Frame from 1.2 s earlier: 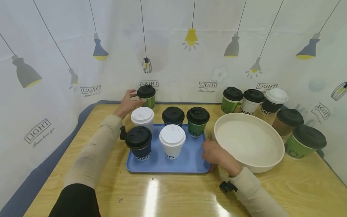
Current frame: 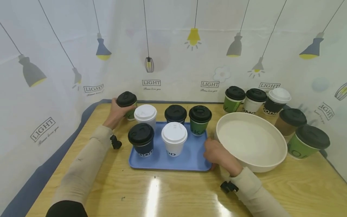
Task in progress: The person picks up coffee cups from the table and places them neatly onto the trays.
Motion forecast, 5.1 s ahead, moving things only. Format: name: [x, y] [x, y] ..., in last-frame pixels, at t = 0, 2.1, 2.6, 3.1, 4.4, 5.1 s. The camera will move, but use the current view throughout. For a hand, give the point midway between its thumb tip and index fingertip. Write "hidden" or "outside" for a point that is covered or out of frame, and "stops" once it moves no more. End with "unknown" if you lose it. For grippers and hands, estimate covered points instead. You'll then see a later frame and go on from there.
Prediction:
green paper cup with black lid: [127, 104] [200, 153] [201, 145] [202, 139] [200, 137] [191, 135]
blue rectangular tray: [170, 148] [170, 148] [170, 148] [170, 148] [170, 148] [162, 143]
left hand: [131, 102] [202, 149] [202, 140] [203, 138] [133, 130] [131, 139]

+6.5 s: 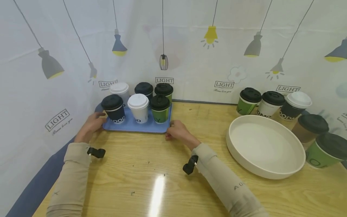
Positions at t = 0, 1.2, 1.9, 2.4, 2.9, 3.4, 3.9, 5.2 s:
round white tray: [266, 146] [266, 146] [266, 146] [266, 146] [266, 146] [255, 146] [230, 145] [204, 141]
left hand: [109, 116] [139, 122] [228, 131] [230, 135] [231, 134] [221, 133] [199, 132] [176, 129]
right hand: [169, 126] [197, 127] [278, 125] [278, 131] [277, 133] [271, 136] [253, 135] [338, 126]

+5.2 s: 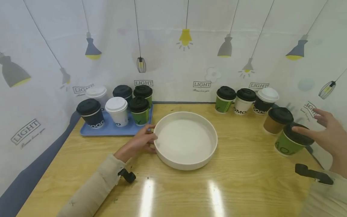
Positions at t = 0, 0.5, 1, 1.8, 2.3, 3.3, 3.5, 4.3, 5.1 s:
green paper cup with black lid: [292, 139] [292, 139] [269, 130] [233, 117] [191, 117] [165, 122] stops
right hand: [299, 116] [294, 131] unknown

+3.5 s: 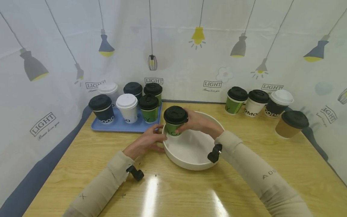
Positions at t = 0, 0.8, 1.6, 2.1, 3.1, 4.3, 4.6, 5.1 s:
brown paper cup with black lid: [291, 124] [291, 124] [291, 124] [292, 124] [255, 114] [195, 112] [194, 116] [193, 115]
right hand: [176, 121] [224, 115] [294, 119] [287, 121] [249, 111] [196, 110] [195, 114] [195, 114]

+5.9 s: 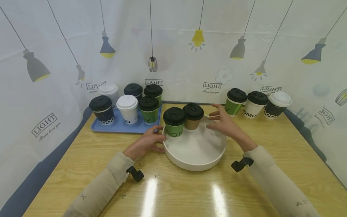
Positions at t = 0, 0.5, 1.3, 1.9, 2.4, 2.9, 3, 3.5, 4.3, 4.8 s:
green paper cup with black lid: [235, 102] [235, 102] [233, 102] [230, 106] [233, 114] [237, 117] [238, 117] [236, 112] [193, 132] [183, 139]
right hand: [208, 113] [234, 102] [232, 99] [230, 101] [232, 108] [236, 111] [236, 110] [232, 108] [193, 127] [183, 134]

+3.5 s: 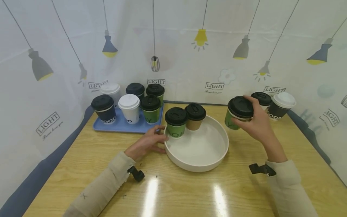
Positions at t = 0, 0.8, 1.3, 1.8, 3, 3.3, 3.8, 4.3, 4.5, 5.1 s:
green paper cup with black lid: [239, 113] [195, 133] [184, 140] [182, 140] stops
right hand: [235, 108] [195, 127] [185, 134] [185, 135] [198, 129] [222, 112] [258, 97] [259, 97] [256, 96] [254, 98]

